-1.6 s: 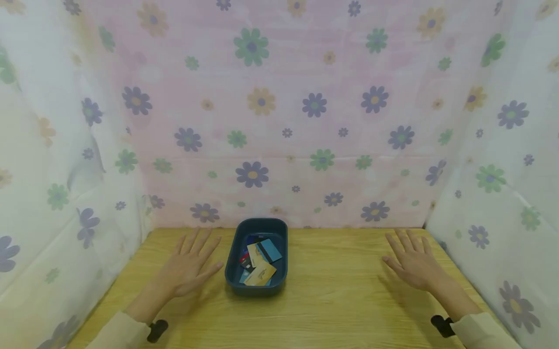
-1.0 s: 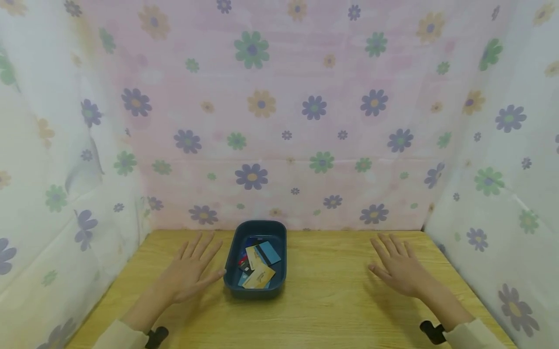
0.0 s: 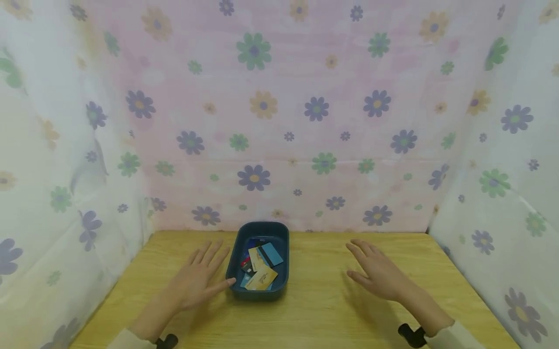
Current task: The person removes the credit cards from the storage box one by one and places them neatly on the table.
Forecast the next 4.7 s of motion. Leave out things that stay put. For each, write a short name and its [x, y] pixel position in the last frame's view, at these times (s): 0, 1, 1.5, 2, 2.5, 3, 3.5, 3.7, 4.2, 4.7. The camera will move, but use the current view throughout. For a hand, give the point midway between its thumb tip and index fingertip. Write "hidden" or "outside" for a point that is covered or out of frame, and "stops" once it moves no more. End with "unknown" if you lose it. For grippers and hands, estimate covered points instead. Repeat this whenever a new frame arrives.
left hand: [226, 263] [230, 266] [234, 268] [238, 269] stops
right hand: [340, 257] [305, 260] [290, 260] [275, 263] [263, 264] [254, 274] stops

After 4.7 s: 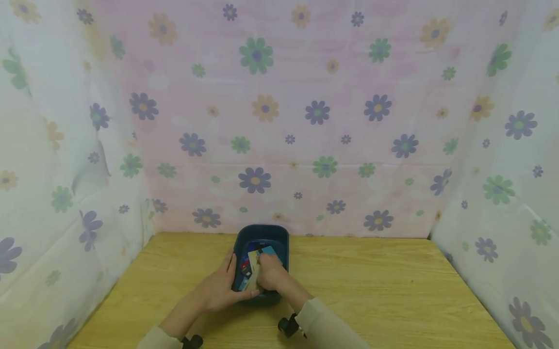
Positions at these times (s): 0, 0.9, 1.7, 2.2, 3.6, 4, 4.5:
yellow credit card: [253, 282] [258, 278] [275, 271] [284, 265] [300, 255] [304, 253] [309, 249]
right hand: [254, 277] [256, 267] [273, 260] [286, 259] [304, 251] [308, 249] [312, 245]

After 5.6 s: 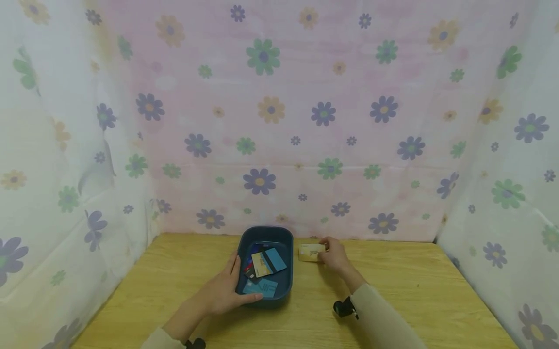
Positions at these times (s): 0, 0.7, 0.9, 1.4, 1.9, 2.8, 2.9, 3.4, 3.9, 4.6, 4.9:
right hand: [314, 250] [311, 251] [311, 250] [310, 252] [311, 252] [308, 251] [307, 251] [302, 254] [292, 261] [281, 262] [272, 260]

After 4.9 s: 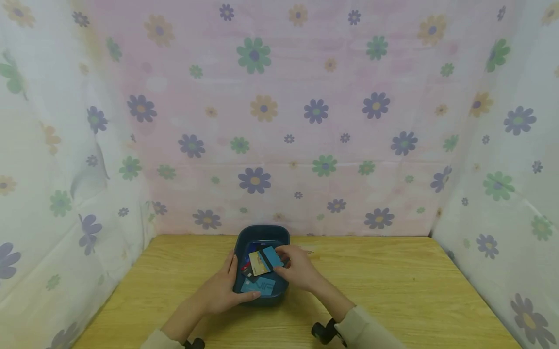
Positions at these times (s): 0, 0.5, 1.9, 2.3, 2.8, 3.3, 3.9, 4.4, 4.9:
light blue card with black stripe: [271, 258] [271, 258] [251, 265] [252, 265] [254, 265] [253, 263] [253, 263] [252, 260] [264, 254]
yellow credit card: [259, 263] [259, 263] [250, 284] stops
right hand: [269, 259] [258, 253] [250, 264] [254, 262] [257, 262] [257, 256] [254, 257] [255, 254] [264, 247]

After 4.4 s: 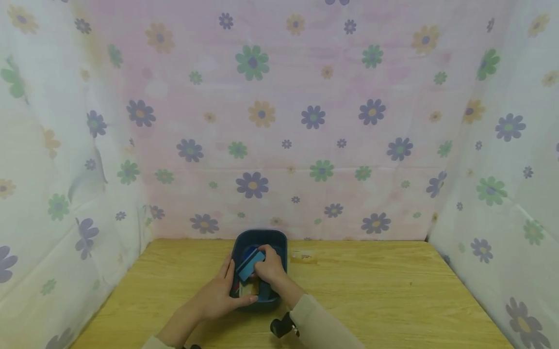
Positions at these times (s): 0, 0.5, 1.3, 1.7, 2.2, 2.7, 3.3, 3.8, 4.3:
light blue card with black stripe: [250, 264] [261, 258] [288, 257] [292, 260] [294, 263] [303, 260] [319, 253] [327, 252] [333, 255]
right hand: [252, 258] [261, 251] [288, 250] [294, 255] [299, 261] [307, 257] [323, 249] [331, 249] [337, 251]

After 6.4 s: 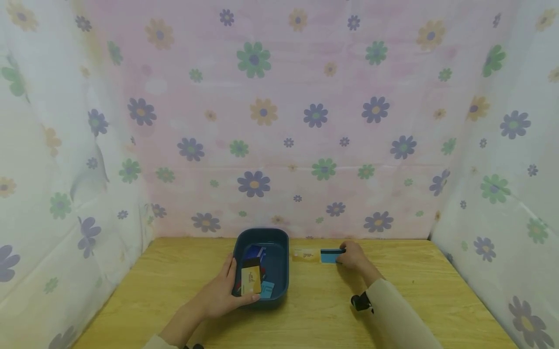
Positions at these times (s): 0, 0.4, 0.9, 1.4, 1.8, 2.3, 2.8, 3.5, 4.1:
right hand: [334, 253] [335, 253] [335, 253] [334, 253] [334, 253] [338, 252] [338, 254] [311, 259] [290, 262]

